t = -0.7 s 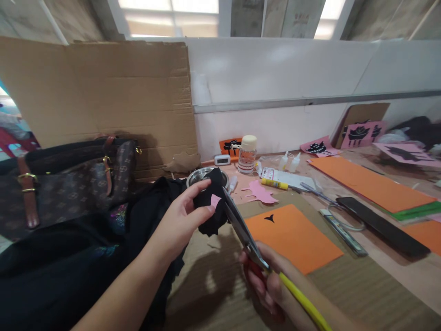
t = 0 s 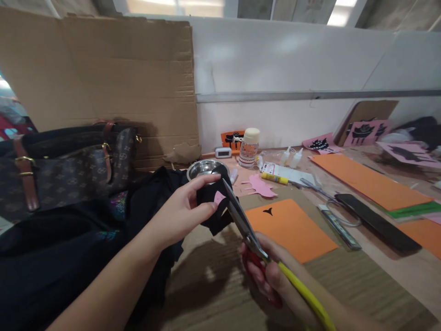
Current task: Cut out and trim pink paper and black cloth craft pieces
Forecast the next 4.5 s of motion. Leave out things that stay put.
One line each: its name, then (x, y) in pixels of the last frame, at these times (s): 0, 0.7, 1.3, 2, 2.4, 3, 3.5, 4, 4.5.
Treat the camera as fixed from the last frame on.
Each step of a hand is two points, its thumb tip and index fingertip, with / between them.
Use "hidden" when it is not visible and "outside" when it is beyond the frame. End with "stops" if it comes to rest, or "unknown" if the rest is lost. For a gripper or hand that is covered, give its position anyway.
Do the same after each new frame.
scissors with red and yellow handles: (256, 246) (255, 247) (255, 248) (256, 250) (254, 248) (265, 239) (264, 235) (263, 232) (263, 239)
black cloth piece with pink paper template: (218, 199) (213, 196) (211, 196) (214, 205) (211, 193) (236, 190) (241, 186) (238, 187) (231, 186)
left hand: (221, 204)/(224, 179) (214, 202)/(221, 174) (216, 194)/(219, 170) (220, 203)/(225, 173) (210, 188)/(209, 162) (227, 194)/(223, 207) (247, 219)/(251, 205) (247, 223)/(245, 212) (238, 206)/(235, 204)
right hand: (269, 266)/(238, 255) (261, 272)/(241, 261) (260, 270)/(237, 260) (261, 279)/(239, 263) (263, 269)/(239, 261) (271, 248)/(246, 243) (265, 246)/(249, 244) (267, 245)/(249, 239) (263, 254)/(245, 242)

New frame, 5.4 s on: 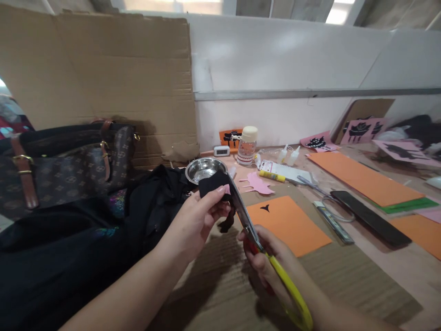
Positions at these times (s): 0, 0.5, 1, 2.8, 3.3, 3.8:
black cloth piece with pink paper template: (218, 188) (210, 182) (210, 180) (214, 190) (220, 187) (219, 189)
left hand: (231, 186)/(228, 190) (219, 181)/(216, 178) (222, 185)/(219, 182) (223, 197)/(217, 179) (228, 195)/(224, 180) (228, 195)/(225, 182)
right hand: (249, 253)/(238, 241) (253, 260)/(234, 248) (254, 259)/(235, 249) (253, 265)/(235, 249) unknown

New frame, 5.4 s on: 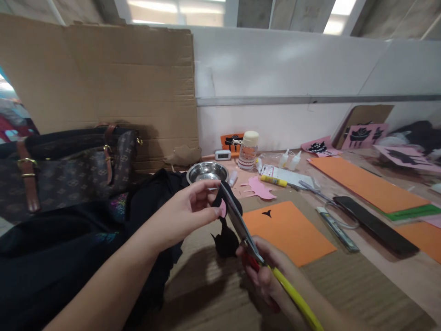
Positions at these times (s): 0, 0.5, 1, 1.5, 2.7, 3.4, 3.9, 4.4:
scissors with red and yellow handles: (255, 252) (255, 252) (255, 253) (257, 252) (318, 258) (346, 290) stops
black cloth piece with pink paper template: (221, 204) (218, 203) (216, 200) (220, 206) (214, 196) (223, 209) (253, 219) (253, 231)
black cloth scrap: hidden hidden (225, 246) (225, 246) (225, 246) (189, 253) hidden hidden
left hand: (228, 210)/(226, 190) (225, 205)/(223, 183) (223, 200)/(219, 179) (229, 208)/(225, 185) (218, 198)/(218, 171) (231, 211)/(229, 181) (261, 226)/(253, 207) (267, 239)/(260, 233)
right hand: (259, 273)/(237, 257) (255, 273)/(237, 255) (254, 273)/(236, 256) (255, 270)/(237, 255) (333, 270)/(316, 246) (188, 252)/(179, 248) (260, 220)/(255, 221) (257, 232)/(259, 237)

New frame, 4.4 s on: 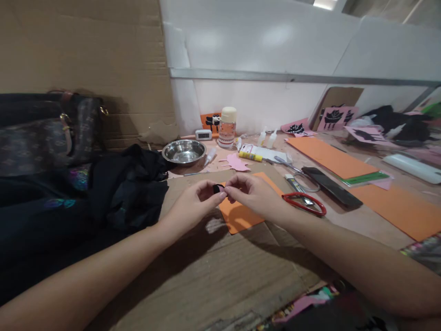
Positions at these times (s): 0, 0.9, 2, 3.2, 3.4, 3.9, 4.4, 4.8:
scissors with red and yellow handles: (295, 200) (282, 198) (236, 198) (229, 228) stops
black cloth piece with pink paper template: (219, 189) (195, 206) (223, 206) (200, 187) stops
left hand: (230, 193)/(227, 192) (208, 212)/(204, 210) (227, 207)/(227, 210) (207, 187)/(202, 194) stops
right hand: (222, 189)/(225, 194) (293, 208)/(283, 192) (226, 209)/(229, 191) (237, 251)/(225, 228) stops

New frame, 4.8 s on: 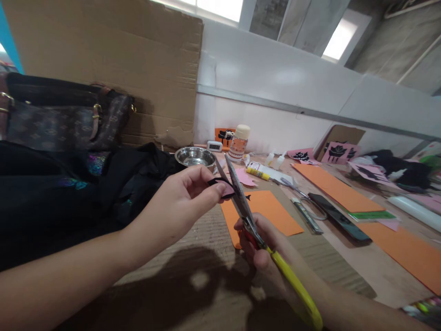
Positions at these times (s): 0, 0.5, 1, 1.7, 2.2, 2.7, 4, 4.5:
left hand: (230, 186)/(229, 192) (235, 187)/(235, 195) (236, 188)/(232, 196) (235, 189)/(225, 197) (232, 187)/(222, 195) (241, 193)/(240, 193) (237, 195)/(236, 197) (235, 196)/(234, 200)

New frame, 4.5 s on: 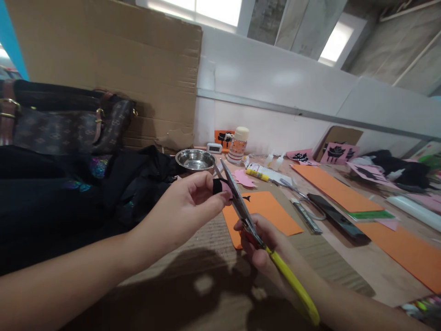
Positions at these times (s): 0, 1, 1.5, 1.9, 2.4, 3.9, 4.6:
left hand: (233, 196)/(232, 200) (232, 189)/(225, 197) (233, 190)/(227, 197) (234, 195)/(225, 201) (235, 191)/(227, 199) (229, 192)/(219, 194) (227, 191)/(220, 193)

